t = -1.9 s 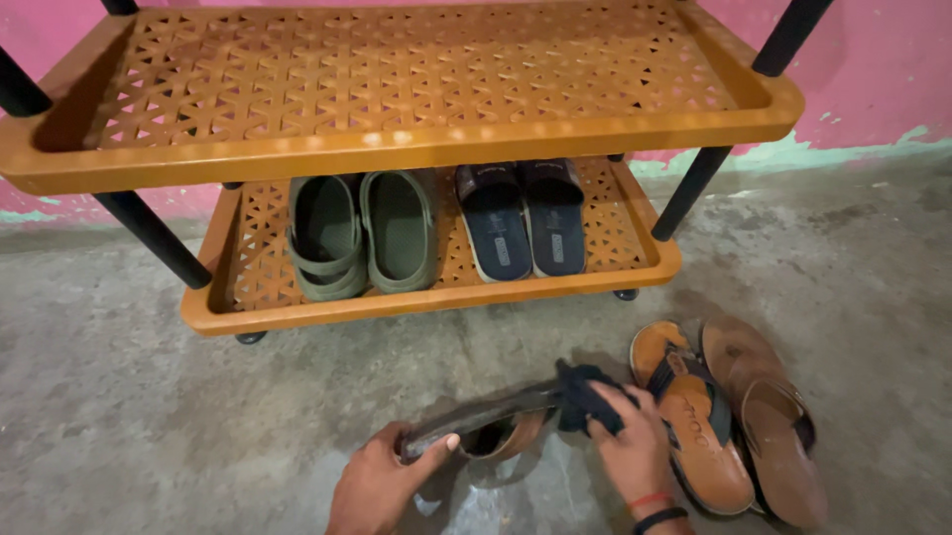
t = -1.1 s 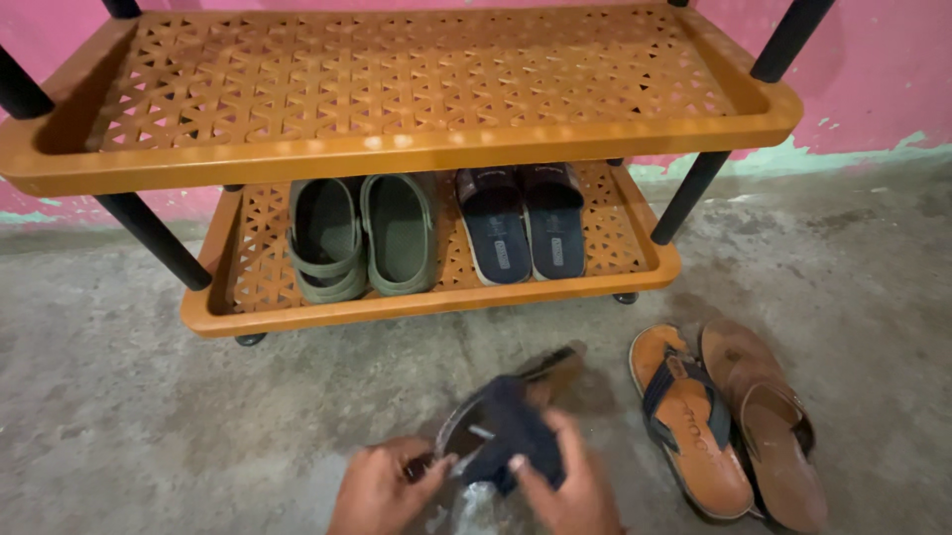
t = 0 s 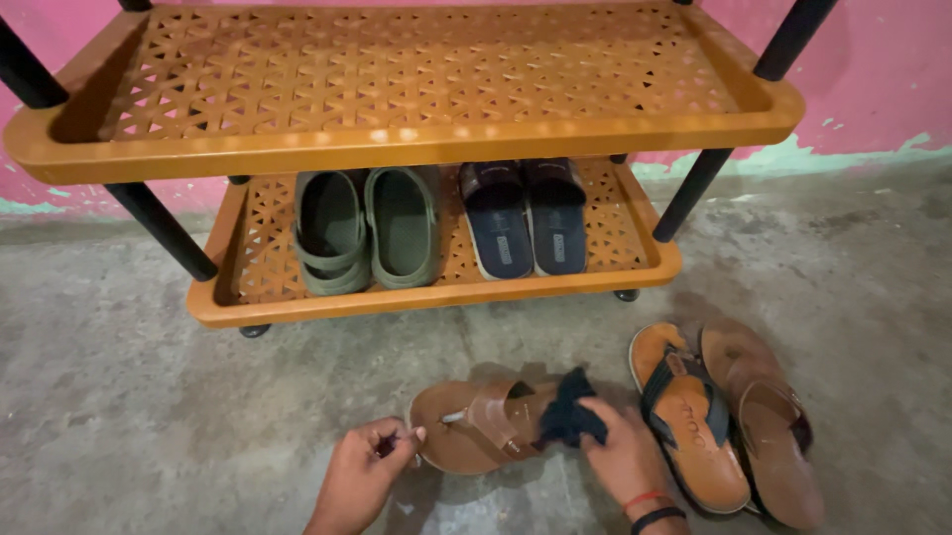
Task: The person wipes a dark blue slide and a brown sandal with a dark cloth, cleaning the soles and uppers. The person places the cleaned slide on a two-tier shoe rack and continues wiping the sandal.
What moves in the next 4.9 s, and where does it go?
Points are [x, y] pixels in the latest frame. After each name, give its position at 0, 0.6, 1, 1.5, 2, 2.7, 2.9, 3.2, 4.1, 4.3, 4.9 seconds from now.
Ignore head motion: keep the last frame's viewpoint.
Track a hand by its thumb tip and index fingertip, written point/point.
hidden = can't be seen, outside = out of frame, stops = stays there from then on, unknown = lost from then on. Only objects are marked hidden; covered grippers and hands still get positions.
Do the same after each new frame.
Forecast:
brown leather sandal: [495, 425] [496, 425] [490, 419] [462, 407] [480, 409] [446, 404] [429, 394] [450, 414] [444, 408] [448, 407] [457, 404]
dark cloth: [571, 412] [564, 410] [564, 414] [513, 403] [542, 429] [636, 338] [481, 420] [614, 318] [622, 346] [567, 409] [532, 400]
left hand: [420, 435]/[411, 461] [421, 434]/[400, 458] [415, 435]/[402, 437] [444, 448]/[442, 420] [429, 415]/[446, 412] [417, 406]/[426, 397] [414, 407]/[421, 397] [418, 409]/[426, 408] [434, 413]/[423, 396] [453, 422]/[435, 399] [477, 437]/[468, 420]
right hand: [576, 435]/[579, 398] [567, 420]/[580, 400] [572, 418]/[586, 401] [542, 428]/[557, 392] [571, 434]/[578, 397] [592, 423]/[604, 368] [531, 467]/[522, 429] [586, 407]/[590, 355] [620, 432]/[619, 370] [559, 455]/[552, 403] [565, 441]/[559, 376]

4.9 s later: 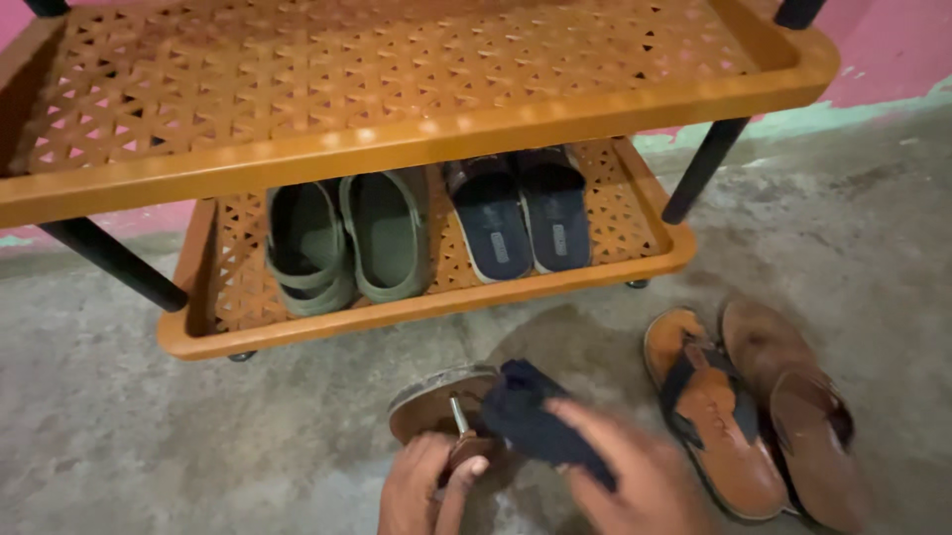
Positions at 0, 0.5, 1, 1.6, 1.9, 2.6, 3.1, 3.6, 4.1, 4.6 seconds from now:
brown leather sandal: [454, 422] [449, 422] [441, 419] [464, 444] [461, 438] [468, 442] [456, 433] [470, 457] [460, 505] [443, 502]
dark cloth: [535, 419] [535, 411] [539, 459] [527, 449] [519, 473] [509, 466] [494, 481] [548, 421] [543, 469] [512, 470]
left hand: [477, 459]/[467, 439] [469, 452]/[463, 446] [463, 448]/[455, 442] [485, 480]/[469, 470] [479, 471]/[461, 467] [468, 486]/[462, 464] [440, 461]/[443, 423] [421, 480]/[459, 438] [453, 488]/[474, 465] [466, 472]/[464, 453]
right hand: [577, 466]/[565, 391] [600, 455]/[585, 390] [580, 484]/[552, 425] [522, 499]/[512, 415] [530, 479]/[527, 431] [512, 458]/[504, 421] [488, 516]/[478, 432] [555, 463]/[554, 402] [532, 460]/[528, 438] [546, 501]/[519, 453]

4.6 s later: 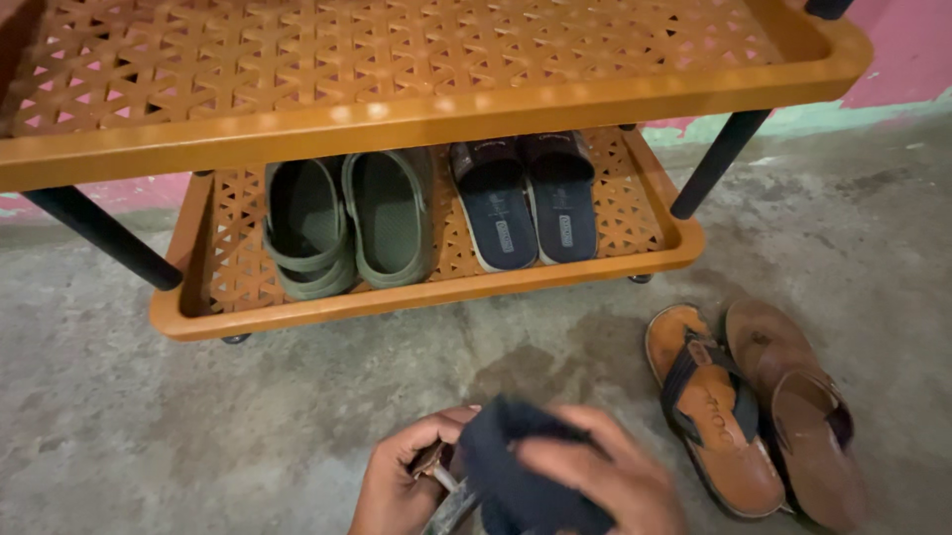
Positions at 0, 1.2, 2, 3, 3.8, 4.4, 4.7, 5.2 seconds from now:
brown leather sandal: [451, 498] [430, 431] [447, 443] [443, 426] [451, 418] [481, 442] [493, 461] [505, 457]
dark cloth: [524, 468] [491, 486] [504, 505] [505, 474] [527, 429] [519, 442] [572, 451] [591, 416]
left hand: [474, 468]/[472, 449] [447, 436]/[444, 402] [466, 448]/[453, 421] [445, 437]/[424, 397] [444, 421]/[426, 408] [464, 497]/[458, 406] [456, 486]/[450, 423] [435, 473]/[432, 459]
right hand: [558, 500]/[532, 451] [523, 525]/[501, 466] [510, 504]/[503, 464] [517, 486]/[508, 446] [540, 446]/[531, 398] [545, 473]/[524, 429] [582, 466]/[565, 428] [593, 427]/[585, 386]

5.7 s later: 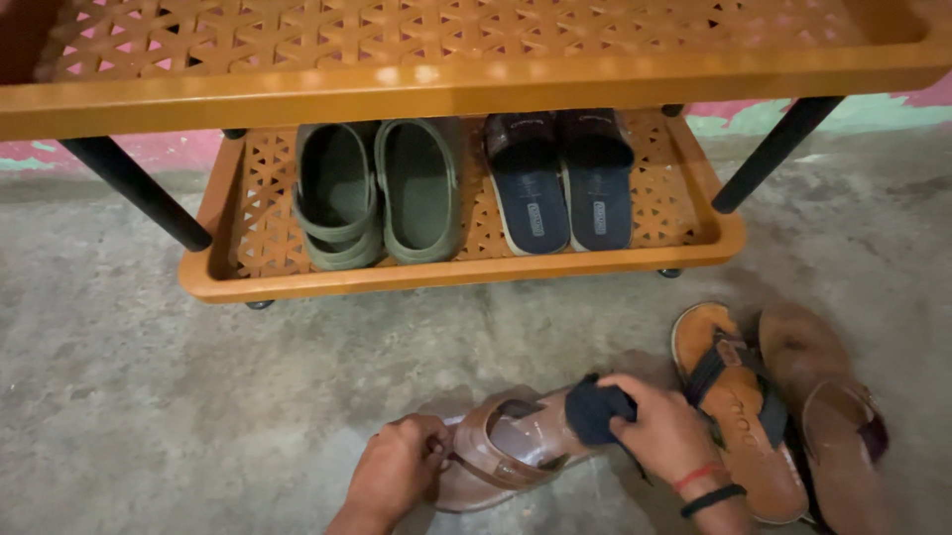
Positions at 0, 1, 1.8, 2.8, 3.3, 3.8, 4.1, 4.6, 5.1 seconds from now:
brown leather sandal: [513, 441] [495, 449] [493, 424] [506, 412] [493, 398] [485, 401] [502, 398] [453, 401] [445, 406]
dark cloth: [598, 412] [538, 437] [587, 393] [583, 402] [558, 414] [553, 415] [505, 490] [509, 505] [537, 447]
left hand: [442, 455]/[443, 441] [450, 454]/[449, 436] [441, 431]/[434, 428] [467, 423]/[452, 445] [473, 428]/[459, 435] [454, 435]/[442, 428] [468, 466]/[464, 392] [469, 459]/[453, 414] [468, 464]/[468, 428]
right hand: [604, 426]/[591, 384] [560, 446]/[538, 406] [592, 412]/[598, 370] [583, 425]/[578, 374] [559, 431]/[554, 387] [554, 431]/[560, 406] [516, 478]/[505, 450] [523, 491]/[520, 469] [555, 435]/[560, 413]

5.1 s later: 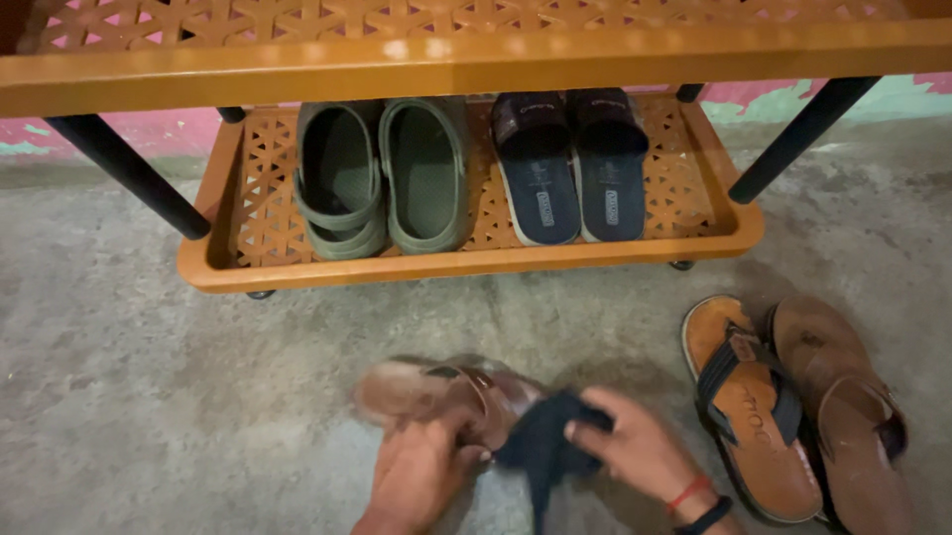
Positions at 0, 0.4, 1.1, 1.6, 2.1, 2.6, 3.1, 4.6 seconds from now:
brown leather sandal: [454, 401] [471, 425] [487, 419] [495, 411] [480, 414] [484, 417] [486, 405] [475, 401]
dark cloth: [547, 443] [557, 435] [521, 459] [518, 460] [528, 450] [520, 463] [522, 461] [541, 441]
left hand: [477, 460]/[477, 423] [457, 479]/[451, 384] [479, 453]/[448, 398] [486, 446]/[452, 404] [490, 430]/[440, 413] [460, 399]/[439, 400] [512, 439]/[518, 432] [472, 417]/[475, 417]
right hand: [567, 432]/[571, 408] [575, 459]/[561, 416] [547, 479]/[523, 431] [551, 488]/[522, 446] [548, 465]/[534, 431] [536, 459]/[525, 430] [549, 437]/[538, 392] [560, 470]/[528, 435]

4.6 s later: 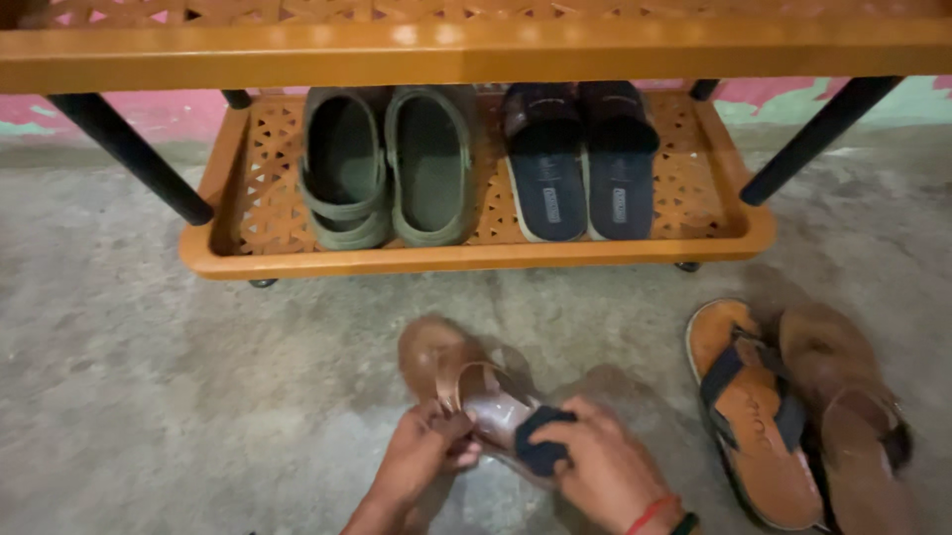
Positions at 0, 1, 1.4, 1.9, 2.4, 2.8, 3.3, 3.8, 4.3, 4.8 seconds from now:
brown leather sandal: [476, 398] [482, 430] [481, 435] [513, 437] [529, 445] [528, 424] [515, 386] [510, 376] [520, 350] [552, 366]
dark cloth: [541, 440] [524, 438] [526, 435] [602, 427] [593, 412] [559, 418] [615, 367] [568, 396] [556, 391] [515, 442]
left hand: [473, 414]/[475, 414] [481, 452]/[461, 403] [456, 480]/[459, 380] [443, 496]/[447, 385] [481, 469]/[460, 378] [478, 476]/[472, 399] [493, 423]/[448, 364] [467, 395]/[450, 376] [461, 393]/[466, 401] [472, 407]/[488, 442]
right hand: [560, 470]/[529, 433] [550, 463]/[524, 436] [559, 470]/[533, 434] [616, 470]/[590, 420] [606, 446]/[587, 399] [572, 442]/[559, 407] [611, 400]/[613, 368] [575, 420]/[578, 385] [568, 418]/[565, 382] [535, 454]/[527, 408]

